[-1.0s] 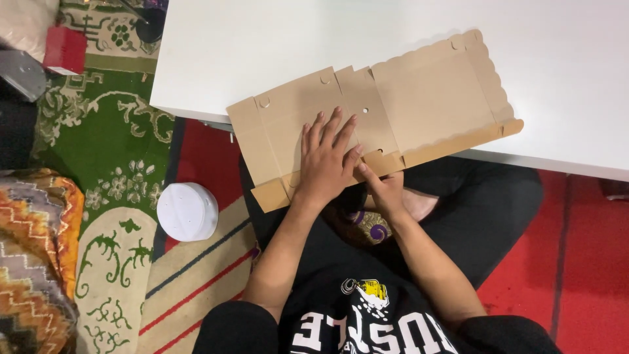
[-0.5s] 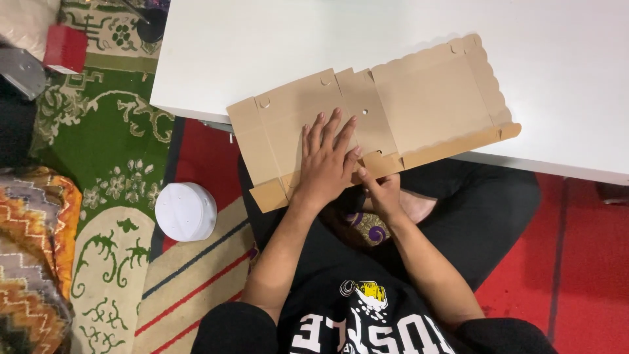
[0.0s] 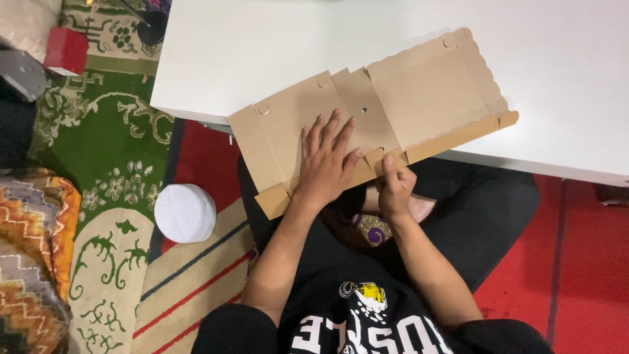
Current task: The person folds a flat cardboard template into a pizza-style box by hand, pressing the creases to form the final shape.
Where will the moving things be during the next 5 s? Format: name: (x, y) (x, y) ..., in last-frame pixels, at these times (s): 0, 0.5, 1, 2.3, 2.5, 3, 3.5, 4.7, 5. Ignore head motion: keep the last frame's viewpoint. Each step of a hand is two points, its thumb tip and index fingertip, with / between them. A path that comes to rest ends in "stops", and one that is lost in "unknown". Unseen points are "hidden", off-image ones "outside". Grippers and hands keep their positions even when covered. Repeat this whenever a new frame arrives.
right hand: (391, 158)/(382, 177) (371, 162)/(370, 179) (377, 159)/(374, 178) (376, 160)/(367, 173) (399, 152)/(386, 165) (394, 152)/(385, 168) (408, 144)/(398, 166) (405, 147)/(392, 169) (400, 149)/(388, 172)

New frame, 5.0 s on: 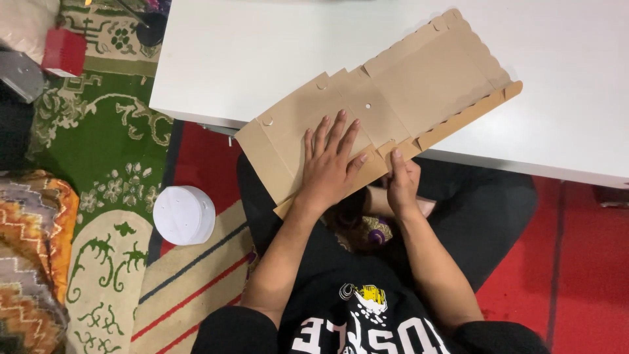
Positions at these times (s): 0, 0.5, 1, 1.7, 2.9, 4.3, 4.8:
flat brown cardboard box template: (377, 114) (378, 116) (378, 115) (406, 119) (413, 115) (430, 112) (451, 106)
left hand: (367, 156)/(358, 121) (365, 157)/(357, 123) (365, 157)/(357, 123) (352, 191)/(328, 151) (312, 197)/(311, 162) (331, 176)/(336, 199) (347, 181)/(350, 205)
right hand: (400, 151)/(388, 173) (405, 149)/(392, 167) (404, 148)/(392, 168) (451, 150)/(429, 154) (439, 151)/(423, 157) (399, 155)/(397, 178) (358, 178)/(355, 192)

